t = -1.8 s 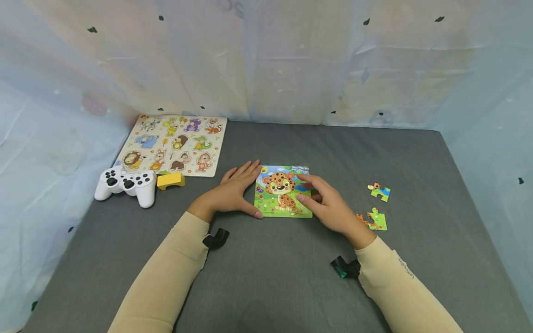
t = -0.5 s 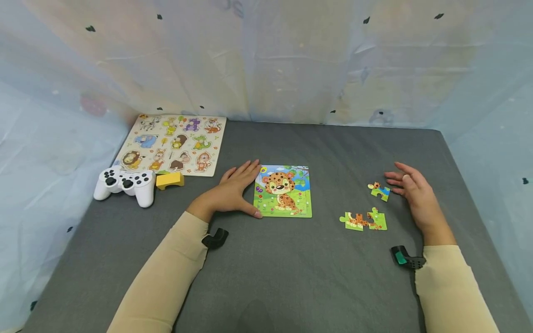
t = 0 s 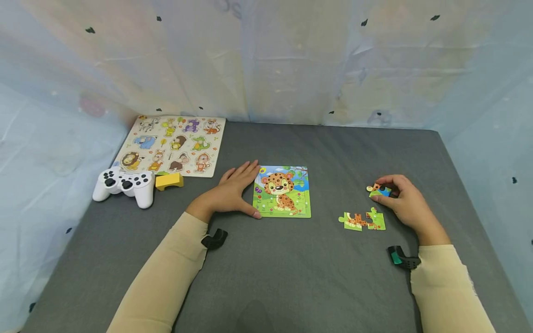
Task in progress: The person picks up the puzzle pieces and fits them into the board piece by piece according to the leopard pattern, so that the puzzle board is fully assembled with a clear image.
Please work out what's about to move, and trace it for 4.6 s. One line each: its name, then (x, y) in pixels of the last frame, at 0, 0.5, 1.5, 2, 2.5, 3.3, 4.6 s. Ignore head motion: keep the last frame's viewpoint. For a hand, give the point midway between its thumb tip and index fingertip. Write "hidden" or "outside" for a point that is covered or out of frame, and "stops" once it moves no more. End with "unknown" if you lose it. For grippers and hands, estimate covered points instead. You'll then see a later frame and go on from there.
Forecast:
blue, green and orange jigsaw piece: (380, 191) (362, 186) (299, 185) stops
right hand: (372, 190) (360, 184) (301, 185) (291, 192) (283, 207) (284, 207) (364, 186)

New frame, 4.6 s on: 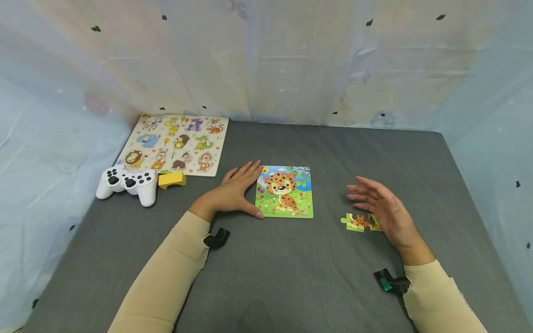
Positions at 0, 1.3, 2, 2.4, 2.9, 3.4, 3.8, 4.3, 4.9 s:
green jigsaw piece with orange leopard body: (356, 222) (355, 214) (327, 210) (303, 207) (284, 202) (286, 205) stops
right hand: (368, 187) (343, 212) (326, 208) (304, 205) (285, 201) (280, 209) (275, 223) (286, 210) (352, 194)

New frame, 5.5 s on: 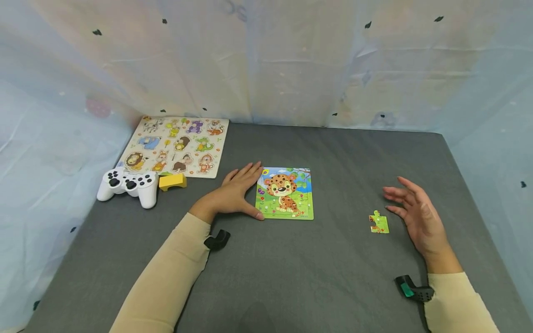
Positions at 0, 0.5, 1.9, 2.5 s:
green corner jigsaw piece: (380, 223) (379, 223) (340, 211) (303, 206)
right hand: (405, 191) (372, 218) (341, 208) (303, 203)

